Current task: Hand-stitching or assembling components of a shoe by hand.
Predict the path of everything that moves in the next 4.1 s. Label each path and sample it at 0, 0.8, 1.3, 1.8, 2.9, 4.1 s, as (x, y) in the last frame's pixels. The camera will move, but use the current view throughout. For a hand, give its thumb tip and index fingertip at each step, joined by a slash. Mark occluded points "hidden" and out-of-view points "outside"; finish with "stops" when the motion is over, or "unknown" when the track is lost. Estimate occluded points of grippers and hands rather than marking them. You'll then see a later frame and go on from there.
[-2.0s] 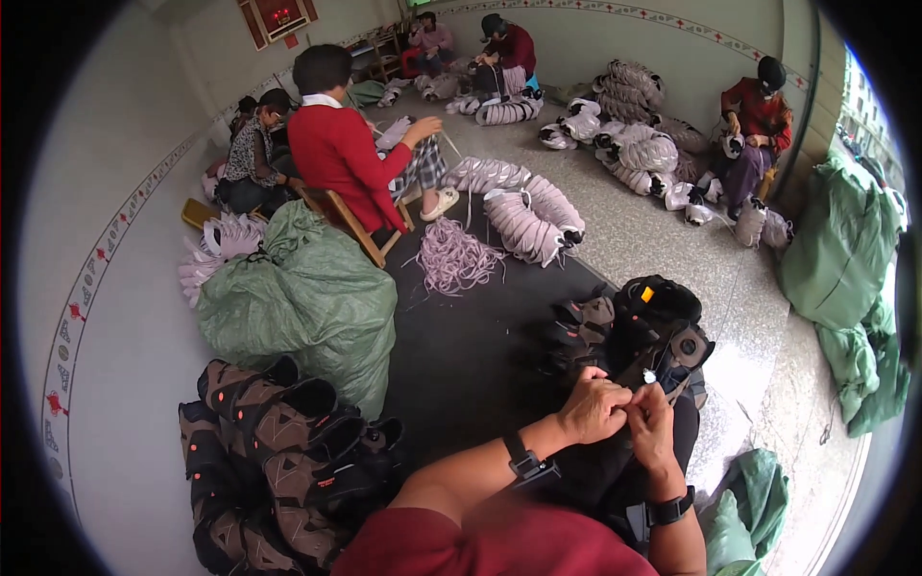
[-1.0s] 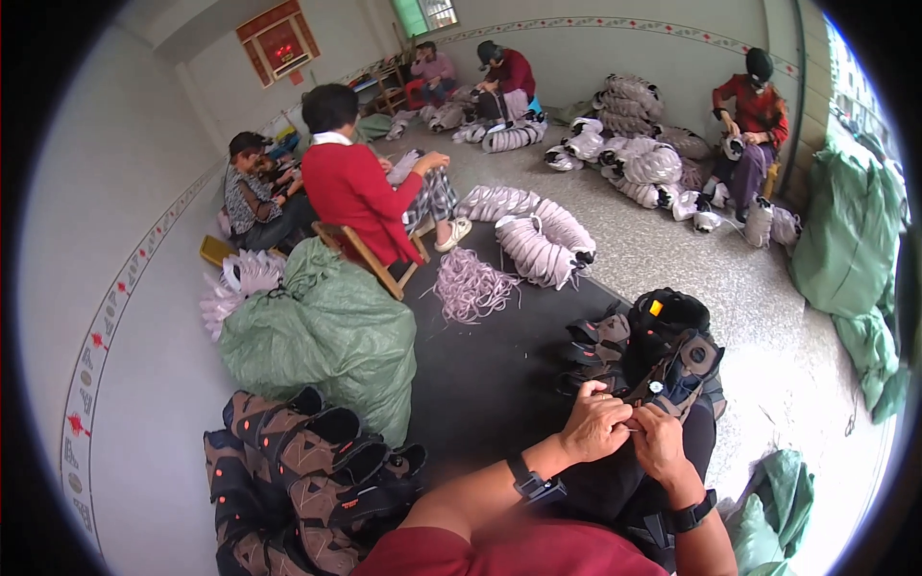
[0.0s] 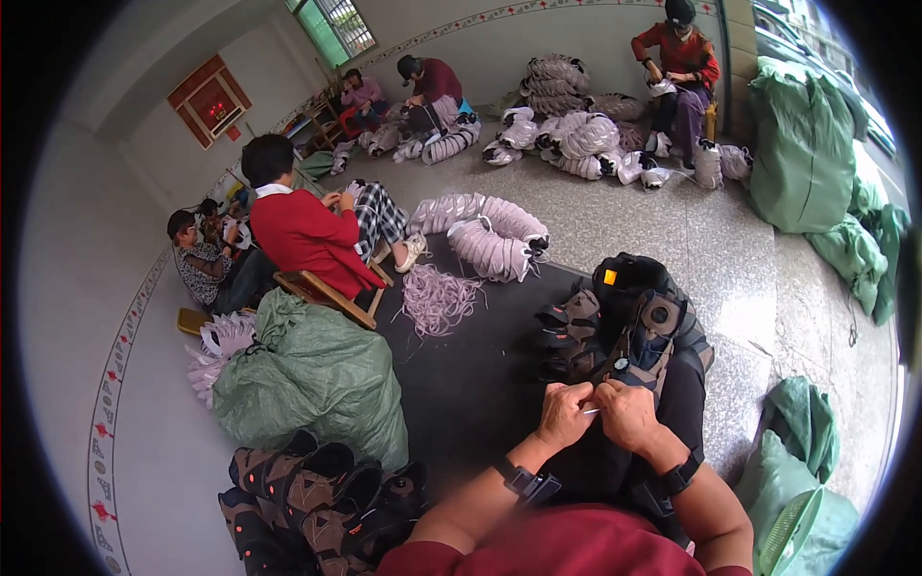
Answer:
small round black-and-white lacing dial: (621, 363) hidden hidden (685, 371) (648, 357) (661, 340)
thin metal needle tool: (591, 410) (621, 378) hidden hidden hidden hidden
left hand: (597, 404)/(587, 403) (593, 402)/(590, 407) (618, 382)/(618, 377) (670, 360)/(665, 362) (643, 362)/(641, 352) (659, 342)/(658, 331)
right hand: (603, 409)/(604, 402) (626, 384)/(625, 359) (636, 361)/(644, 347) (686, 379)/(678, 366) (701, 305)/(691, 312) (665, 366)/(663, 360)

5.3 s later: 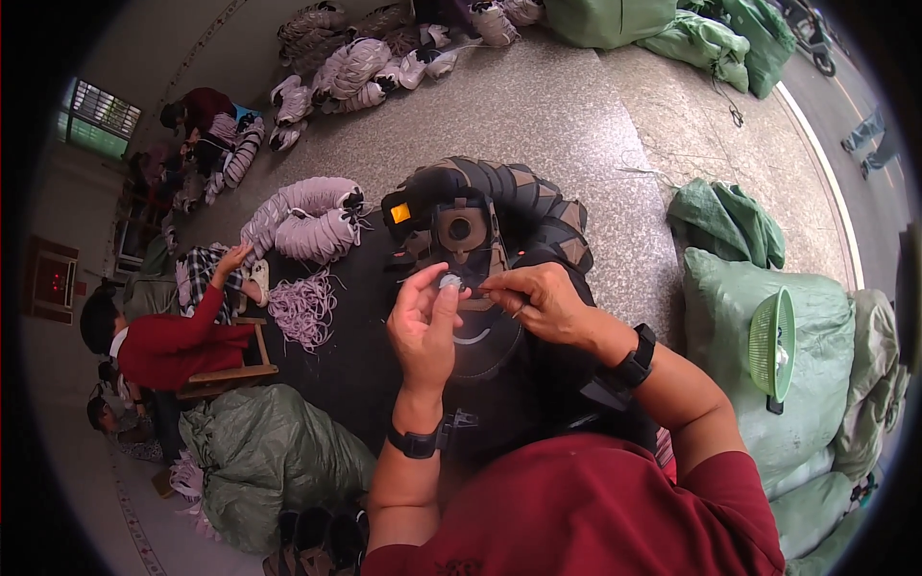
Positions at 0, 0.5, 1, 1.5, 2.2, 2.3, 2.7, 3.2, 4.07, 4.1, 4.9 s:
small round black-and-white lacing dial: (451, 284) (453, 285) (461, 286) (466, 288) (478, 297) (477, 300) (480, 304) (481, 303) (487, 299) stops
left hand: (451, 284)/(446, 266) (455, 287)/(447, 269) (463, 289)/(455, 271) (469, 291)/(461, 274) (482, 302)/(474, 280) (480, 306)/(470, 283) (486, 309)/(475, 287) (482, 308)/(476, 283) (493, 313)/(483, 283) stops
right hand: (496, 297)/(486, 288) (495, 299)/(487, 291) (493, 300)/(486, 292) (497, 300)/(490, 296) (496, 306)/(496, 306) (496, 308)/(494, 305) (504, 307)/(506, 306) (505, 309)/(504, 310) (515, 306)/(509, 308) stops

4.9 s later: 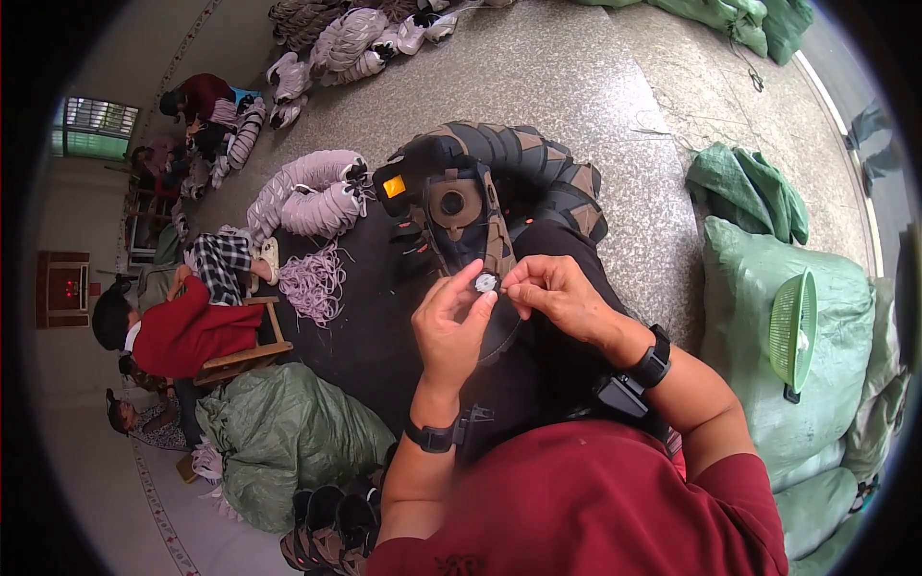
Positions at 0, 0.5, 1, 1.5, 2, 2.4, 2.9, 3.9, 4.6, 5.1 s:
small round black-and-white lacing dial: (486, 282) (492, 287) (488, 285) (489, 285) (489, 284) (493, 290) (486, 290) (463, 295) hidden hidden
left hand: (491, 296)/(481, 265) (496, 299)/(485, 269) (494, 297)/(480, 266) (495, 297)/(482, 268) (491, 296)/(481, 273) (493, 301)/(484, 282) (487, 299)/(479, 280) (447, 299)/(451, 295) (460, 298)/(458, 291) (463, 269)/(464, 261)
right hand: (514, 289)/(508, 292) (505, 293)/(512, 288) (520, 291)/(522, 283) (514, 295)/(517, 292) (508, 291)/(512, 295) (514, 297)/(508, 295) (506, 293)/(500, 286) (482, 284)/(456, 279) (511, 278)/(480, 271) (472, 268)/(471, 256)

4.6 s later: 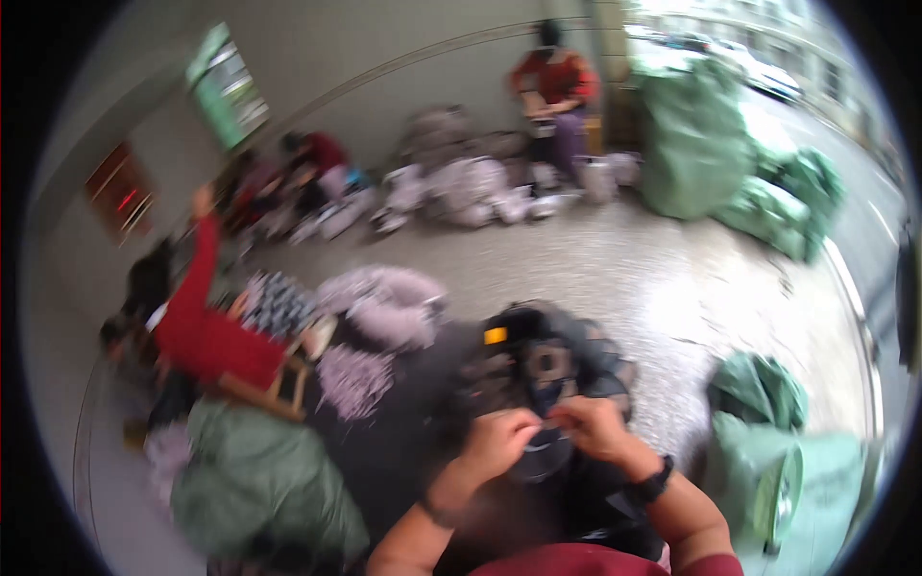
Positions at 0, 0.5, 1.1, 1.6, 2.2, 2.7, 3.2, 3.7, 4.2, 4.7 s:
thin metal needle tool: hidden hidden hidden hidden hidden hidden (538, 436) (533, 439) (510, 444) (491, 454)
left hand: (536, 428)/(535, 423) (543, 410)/(545, 405) (552, 407)/(554, 403) (554, 417)/(559, 408) (560, 402)/(563, 400) (544, 426)/(545, 422) (530, 435)/(525, 429) (521, 431)/(514, 425) (501, 430)/(495, 425) (489, 434)/(490, 429)
right hand: (571, 426)/(553, 414) (547, 411)/(548, 404) (556, 407)/(552, 407) (564, 410)/(561, 413) (573, 402)/(569, 403) (551, 422)/(554, 417) (541, 436)/(541, 428) (542, 436)/(538, 430) (517, 438)/(516, 432) (499, 443)/(505, 434)

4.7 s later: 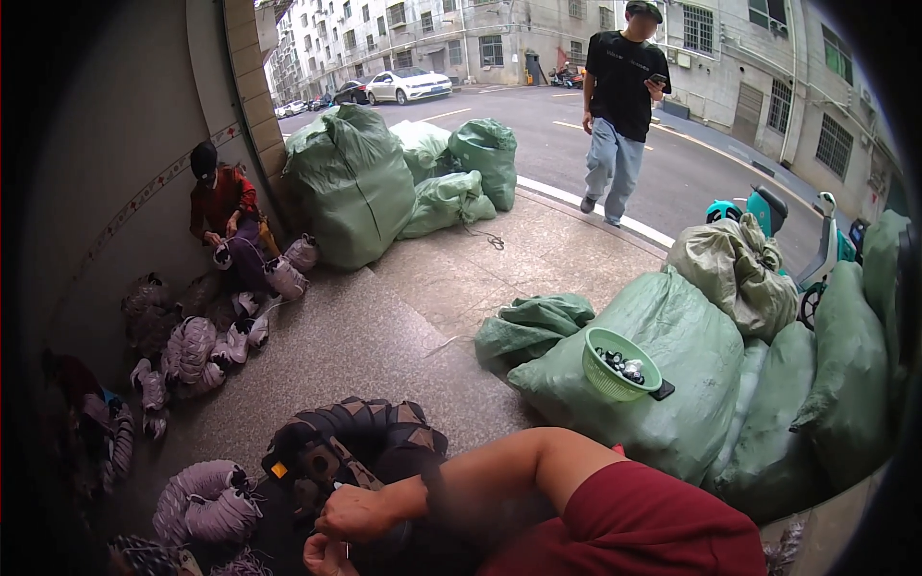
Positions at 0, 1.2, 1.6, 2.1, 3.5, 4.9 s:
thin metal needle tool: (347, 550) hidden hidden hidden (365, 537) (375, 536)
left hand: (334, 538)/(332, 535) (359, 536)/(354, 531) (365, 531)/(356, 525) (374, 529)/(367, 536) (367, 541)/(364, 548) (369, 524)/(367, 538)
right hand: (343, 538)/(340, 529) (355, 526)/(351, 515) (357, 526)/(353, 514) (368, 527)/(361, 518) (371, 536)/(371, 527) (384, 529)/(373, 531)

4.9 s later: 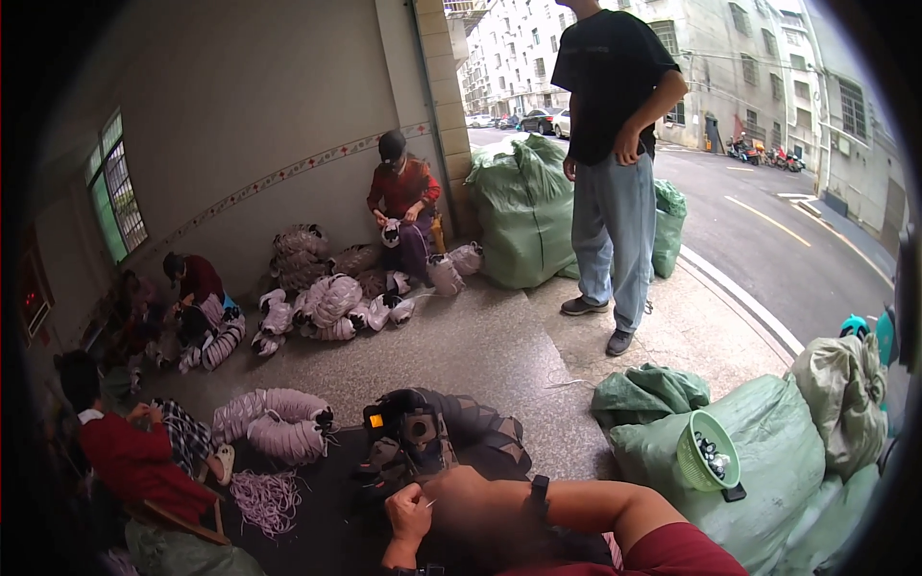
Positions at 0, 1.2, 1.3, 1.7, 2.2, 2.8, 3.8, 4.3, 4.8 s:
small round black-and-white lacing dial: hidden hidden hidden hidden hidden (415, 453) (431, 468) (438, 475) (439, 477)
left hand: (432, 492)/(422, 503) (432, 496)/(426, 502) (433, 496)/(426, 502) (433, 495)/(426, 501) (449, 458)/(443, 438) (416, 451)/(414, 439) (438, 470)/(437, 459) (453, 473)/(447, 475) (447, 479)/(446, 478)
right hand: (443, 500)/(431, 498) (450, 502)/(444, 500) (450, 503)/(445, 501) (448, 499)/(441, 497) (429, 463)/(426, 459) (434, 440)/(422, 434) (466, 478)/(456, 474) stops

